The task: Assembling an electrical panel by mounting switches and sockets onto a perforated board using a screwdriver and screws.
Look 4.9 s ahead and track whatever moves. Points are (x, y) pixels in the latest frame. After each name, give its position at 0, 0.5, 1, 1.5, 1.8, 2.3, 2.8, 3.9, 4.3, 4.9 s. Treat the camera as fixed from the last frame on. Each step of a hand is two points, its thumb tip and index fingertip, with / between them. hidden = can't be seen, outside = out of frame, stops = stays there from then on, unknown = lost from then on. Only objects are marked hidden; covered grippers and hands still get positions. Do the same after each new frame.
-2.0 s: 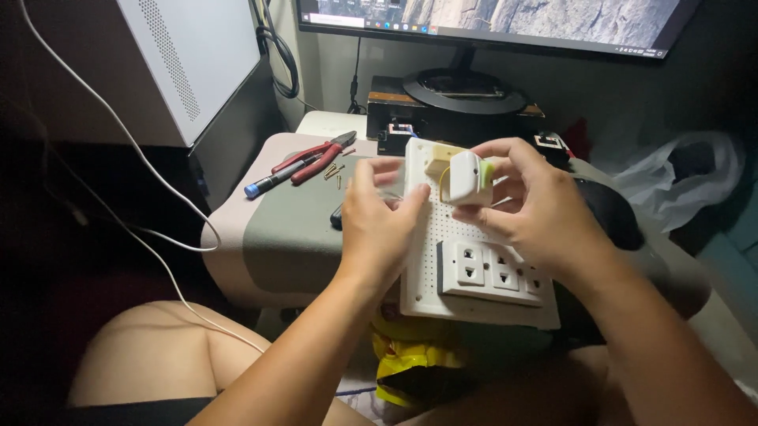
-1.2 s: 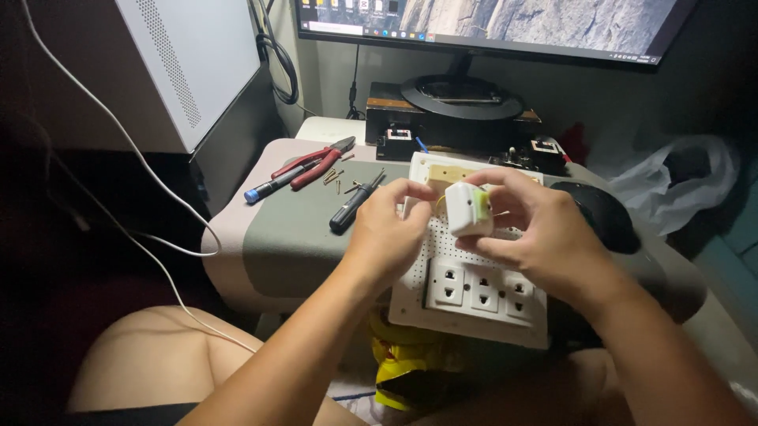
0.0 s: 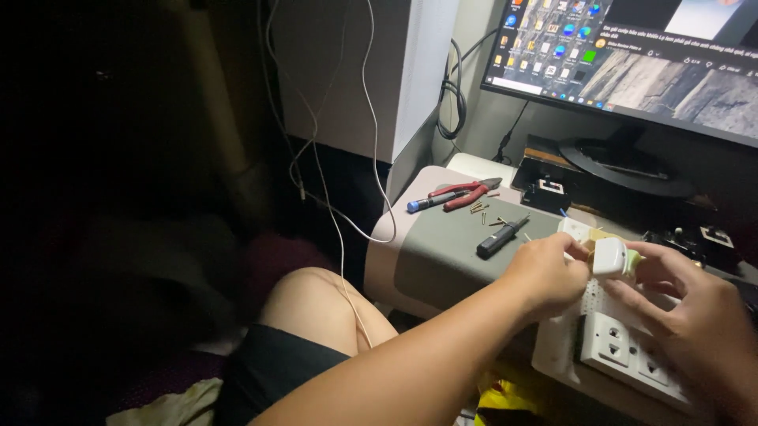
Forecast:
white perforated board with sockets: (616, 317) (600, 309) (615, 309) (622, 314) (620, 312) (617, 309) (614, 308) (696, 270) (707, 271) (697, 276)
white switch with green rocker: (614, 259) (605, 263) (608, 269) (593, 266) (601, 267) (597, 271) (599, 273) (756, 271) outside (745, 275)
left hand: (577, 263)/(585, 257) (583, 271)/(579, 268) (599, 244)/(574, 260) (600, 261)/(581, 247) (606, 286)/(600, 251) (596, 298)/(589, 250) (596, 301)/(586, 252) (727, 191)/(710, 174) (745, 186)/(728, 166) (721, 192)/(703, 173)
right hand: (605, 286)/(611, 254) (603, 282)/(604, 255) (591, 293)/(597, 263) (587, 295)/(601, 261) (600, 293)/(601, 255) (593, 296)/(603, 256) (591, 300)/(609, 262) (719, 296)/(743, 253) (734, 302)/outside (727, 305)/(736, 231)

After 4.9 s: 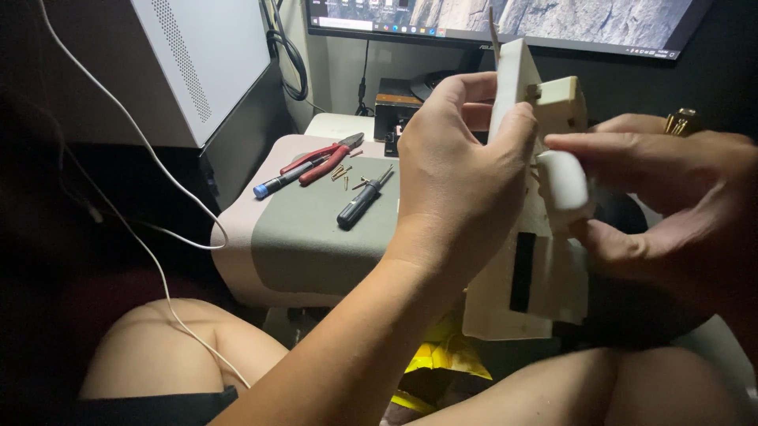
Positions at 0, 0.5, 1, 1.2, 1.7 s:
white perforated board with sockets: (521, 204) (521, 205) (510, 240) (504, 240) (495, 235)
white switch with green rocker: (564, 189) (550, 157) (488, 206) (478, 207) (476, 205)
left hand: (517, 106)/(511, 86) (515, 104)/(506, 83) (453, 180)/(451, 168) (444, 188)/(445, 180) (461, 224)/(457, 180)
right hand: (555, 224)/(549, 145) (540, 206)/(560, 126) (486, 239)/(510, 175) (477, 233)/(500, 179) (469, 234)/(496, 177)

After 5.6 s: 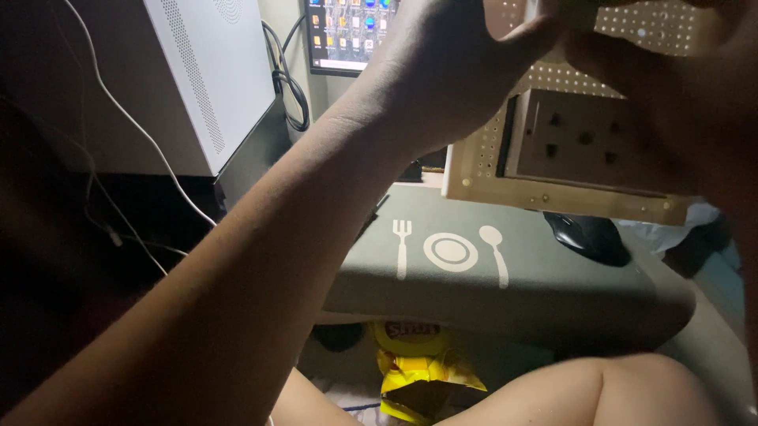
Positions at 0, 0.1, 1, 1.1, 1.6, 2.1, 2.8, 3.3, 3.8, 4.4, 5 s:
white perforated board with sockets: (580, 77) (580, 84) (523, 191) (513, 217) (492, 258) stops
white switch with green rocker: (571, 9) (566, 18) (497, 149) (487, 177) (470, 227) stops
left hand: (560, 23)/outside (564, 27)/outside (488, 169)/(470, 138) (483, 196)/(463, 169) (464, 239)/(452, 218) (379, 174)/(384, 178) (336, 173)/(335, 175) (337, 203)/(336, 201) (330, 206)/(327, 212) (309, 212)/(317, 225) (471, 215)/(466, 216)

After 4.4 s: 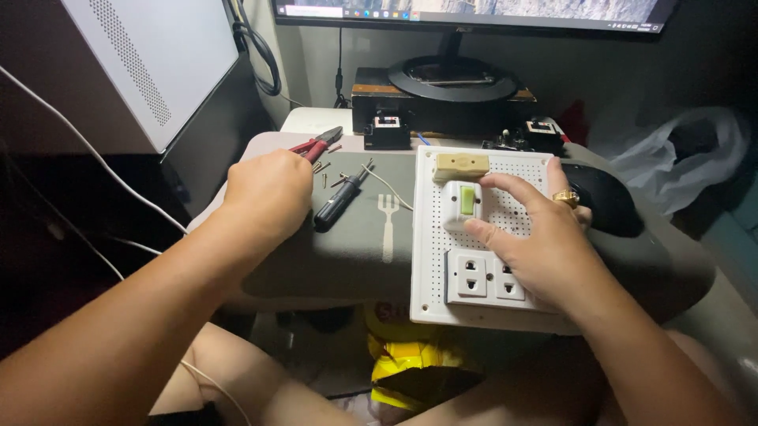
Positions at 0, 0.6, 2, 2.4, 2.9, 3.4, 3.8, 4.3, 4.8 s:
white perforated board with sockets: (489, 237) (489, 237) (492, 238) (491, 239) (510, 251) stops
white switch with green rocker: (463, 204) (464, 203) hidden (467, 202) (464, 203) (447, 202) (443, 197) stops
left hand: (282, 188)/(293, 202) (464, 185)/(459, 187) (477, 217)/(475, 197) (479, 209)/(473, 187) (479, 206)/(461, 207) (457, 211)/(449, 198) (442, 202)/(435, 204) (445, 198)/(443, 201) (443, 199)/(442, 199)
right hand: (471, 227)/(479, 186) (469, 223)/(479, 185) (474, 228)/(486, 177) (482, 227)/(481, 185) (551, 198)/(543, 184) (549, 178)/(557, 167) stops

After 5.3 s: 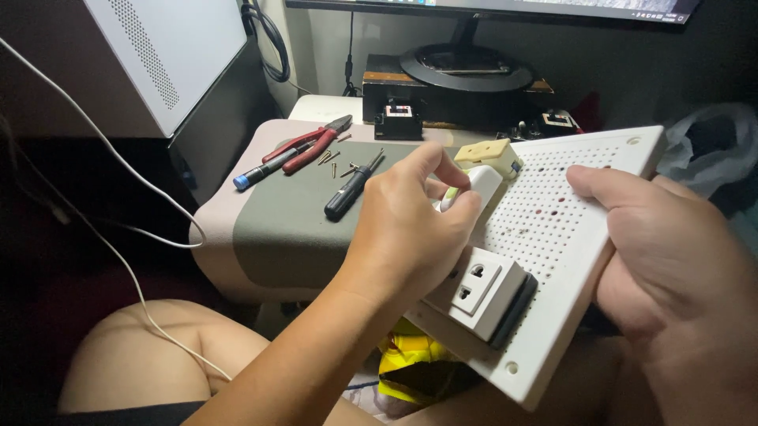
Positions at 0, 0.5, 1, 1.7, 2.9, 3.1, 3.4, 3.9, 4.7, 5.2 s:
white perforated board with sockets: (526, 246) (535, 250) (533, 255) (526, 264) (511, 268) stops
white switch with green rocker: (471, 192) (479, 197) (497, 199) (501, 210) (485, 216) stops
black-handled screwdriver: (353, 189) (353, 189) (353, 189) (353, 189) (358, 173) (368, 128) (496, 101) (529, 134) (560, 140) (551, 144)
left hand: (469, 193)/(468, 196) (495, 202)/(475, 201) (505, 222)/(473, 196) (509, 231)/(477, 200) (360, 181)/(337, 181) (379, 101)/(358, 110) (537, 47)/outside (568, 101)/(550, 56) (592, 126)/(625, 74) (567, 131)/(594, 75)
right hand: (573, 172)/(572, 158) (567, 188)/(566, 161) (566, 195)/(573, 173) (538, 231)/(561, 186) (496, 229)/(496, 199) (497, 230)/(496, 201) (496, 229)/(496, 199) (497, 229)/(493, 204) (494, 230)/(492, 214) (495, 230)/(494, 215)

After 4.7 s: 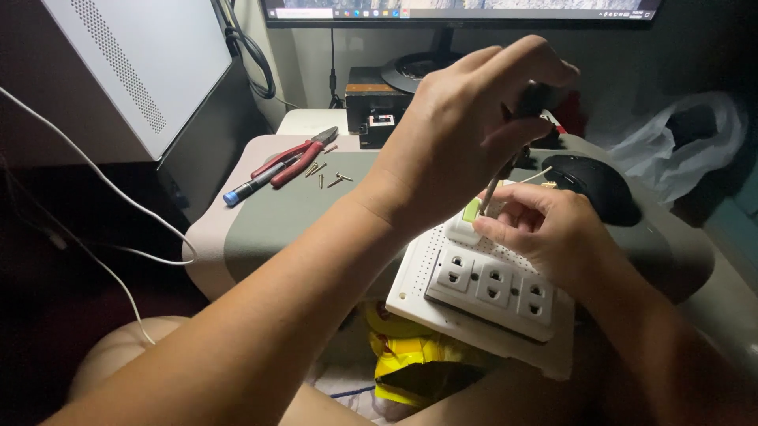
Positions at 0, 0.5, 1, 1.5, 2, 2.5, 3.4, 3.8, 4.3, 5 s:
black-handled screwdriver: (516, 140) (507, 144) (506, 144) (505, 140) (502, 139) (496, 185) (503, 175) (500, 165) (498, 170) (510, 168)
left hand: (547, 124)/(566, 76) (523, 131)/(538, 79) (532, 136)/(539, 85) (518, 131)/(537, 75) (523, 125)/(547, 91) (546, 144)/(523, 138) (547, 146)/(573, 128) (538, 145)/(548, 106) (536, 167)/(590, 113) (520, 148)/(570, 145)

